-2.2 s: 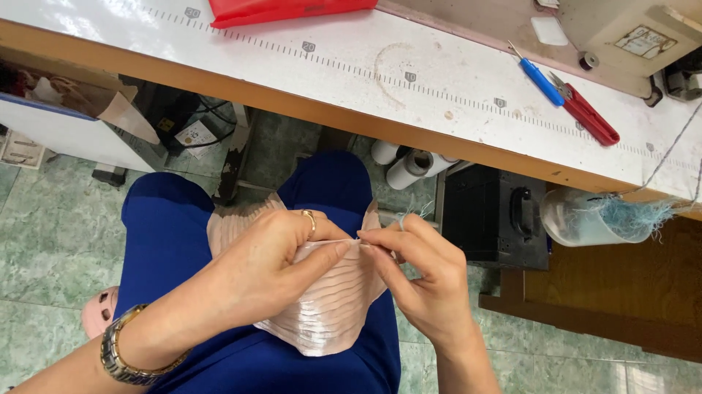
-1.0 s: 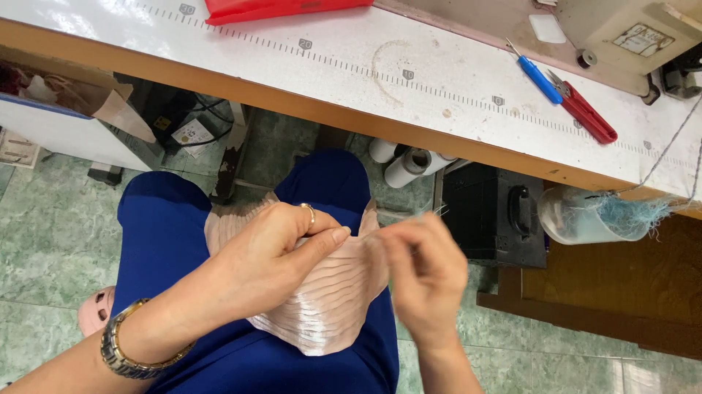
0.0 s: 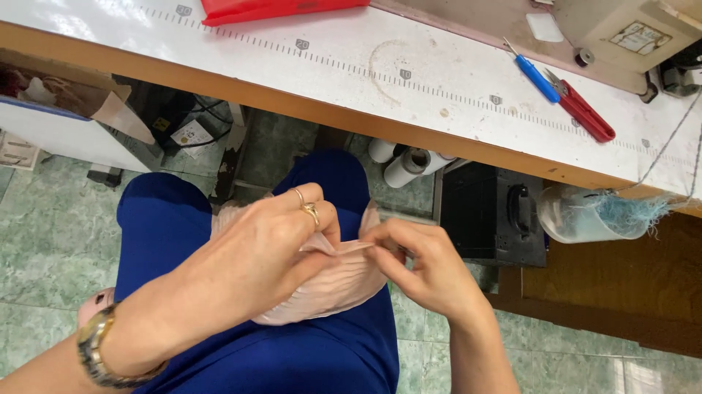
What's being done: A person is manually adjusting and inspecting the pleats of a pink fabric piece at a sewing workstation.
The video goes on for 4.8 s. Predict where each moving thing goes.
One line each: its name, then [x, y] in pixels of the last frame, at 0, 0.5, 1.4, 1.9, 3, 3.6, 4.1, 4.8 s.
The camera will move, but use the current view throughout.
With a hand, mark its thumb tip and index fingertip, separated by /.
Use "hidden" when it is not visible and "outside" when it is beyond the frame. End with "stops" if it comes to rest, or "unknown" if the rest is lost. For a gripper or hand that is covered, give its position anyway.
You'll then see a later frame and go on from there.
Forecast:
pink pleated fabric: [324, 287] [317, 295] [323, 303] [326, 293] [314, 299] [320, 304] [325, 291] [330, 294]
small tuft of light blue threads: [412, 217] [404, 221] [413, 217] [417, 216] hidden hidden [406, 204] hidden
left hand: [331, 251]/[326, 249] [325, 245]/[322, 265] [356, 255]/[324, 271] [340, 238]/[352, 257] [339, 247]/[351, 257] [334, 252]/[341, 262] [318, 240]/[307, 262] [319, 236]/[300, 267]
right hand: [367, 250]/[364, 253] [354, 253]/[349, 243] [386, 237]/[383, 243] [372, 246]/[369, 242] [408, 234]/[402, 233] [417, 227]/[413, 231] [357, 249]/[351, 245] [391, 231]/[383, 236]

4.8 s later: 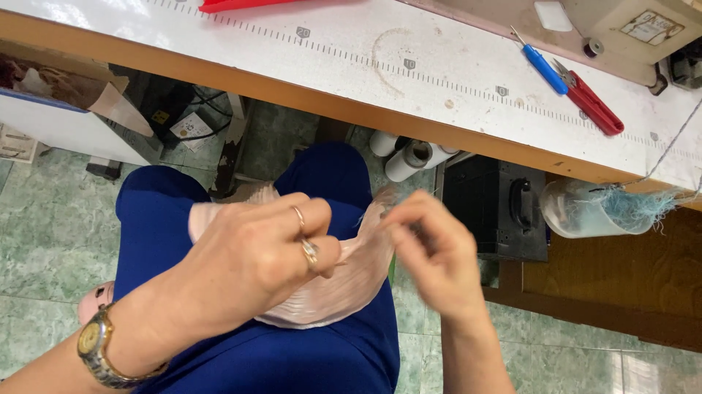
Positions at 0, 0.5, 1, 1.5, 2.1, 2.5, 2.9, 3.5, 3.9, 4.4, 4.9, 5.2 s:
pink pleated fabric: [331, 290] [325, 301] [322, 295] [321, 299] [317, 300] [321, 285] [321, 297] [322, 288] [315, 296] [321, 296] [321, 289] [315, 291]
small tuft of light blue threads: hidden hidden hidden [397, 210] [439, 224] [413, 209] [407, 209] [398, 208] [384, 215] [394, 212] [403, 209] [409, 208]
left hand: [320, 232]/[301, 263] [351, 262]/[348, 263] [335, 236]/[349, 247] [345, 241]/[341, 268] [352, 245]/[351, 262] [332, 239]/[328, 261] [343, 246]/[338, 262] [320, 241]/[317, 258] [322, 245]/[303, 266] [353, 268]/[358, 250] [337, 239]/[337, 253] [341, 243]/[352, 253]
right hand: [393, 227]/[385, 231] [385, 247]/[380, 257] [373, 239]/[376, 240] [358, 248]/[352, 240] [423, 225]/[415, 230] [386, 240]/[387, 245] [394, 234]/[392, 237] [371, 240]/[364, 238] [344, 250]/[342, 249] [374, 245]/[372, 258] [362, 244]/[354, 237] [372, 236]/[368, 235]

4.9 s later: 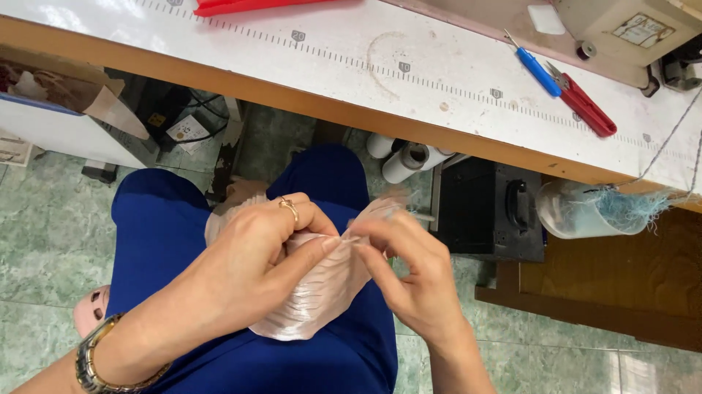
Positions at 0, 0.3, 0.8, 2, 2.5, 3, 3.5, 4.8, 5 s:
small tuft of light blue threads: [397, 210] [403, 208] hidden [414, 249] [440, 229] [397, 216] [424, 227] [409, 211] [418, 222]
left hand: [332, 240]/[331, 254] [335, 244]/[347, 254] [343, 244]/[346, 263] [346, 247]/[341, 230] [333, 247]/[339, 247] [327, 241]/[328, 253] [334, 251]/[315, 268] [348, 243]/[354, 257] [345, 247]/[350, 258]
right hand: [357, 244]/[349, 238] [367, 236]/[362, 236] [360, 246]/[353, 245] [381, 242]/[386, 252] [423, 226]/[424, 236] [364, 246]/[355, 240] [400, 230]/[399, 233] [361, 244]/[355, 249] [395, 239]/[393, 242]

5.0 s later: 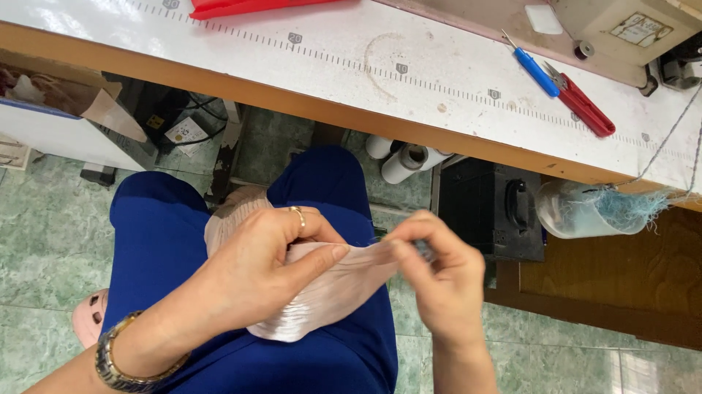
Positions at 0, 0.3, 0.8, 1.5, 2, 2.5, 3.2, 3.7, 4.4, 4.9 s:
pink pleated fabric: [318, 293] [322, 292] [333, 303] [321, 301] [322, 296] [331, 262] [341, 262] [337, 301] stops
small tuft of light blue threads: [415, 224] [430, 242] hidden hidden [408, 221] [448, 216] [435, 212] [438, 216] [441, 223] [454, 215]
left hand: [343, 249]/[347, 261] [353, 252]/[357, 257] [353, 253]/[353, 260] [347, 243]/[350, 255] [345, 239]/[345, 248] [346, 245]/[342, 242] [342, 257]/[332, 272] [354, 255]/[355, 256] [356, 243]/[379, 253] [352, 247]/[376, 254]
right hand: [392, 241]/[391, 245] [416, 246]/[408, 246] [408, 248]/[401, 247] [378, 258]/[371, 269] [368, 254]/[372, 263] [407, 247]/[402, 238] [393, 243]/[390, 253] [444, 233]/[439, 236] [381, 254]/[377, 244] [406, 247]/[400, 248]

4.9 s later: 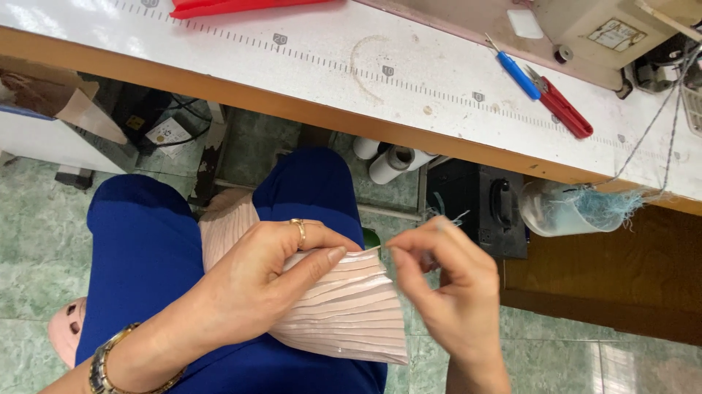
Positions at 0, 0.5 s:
right hand: [394, 250]/[388, 251] [376, 254]/[372, 251]

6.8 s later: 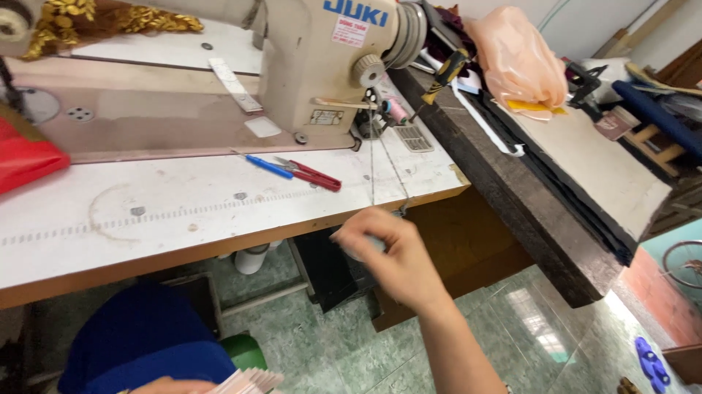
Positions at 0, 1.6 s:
right hand: [341, 237]/[335, 241] [348, 311]/[346, 301]

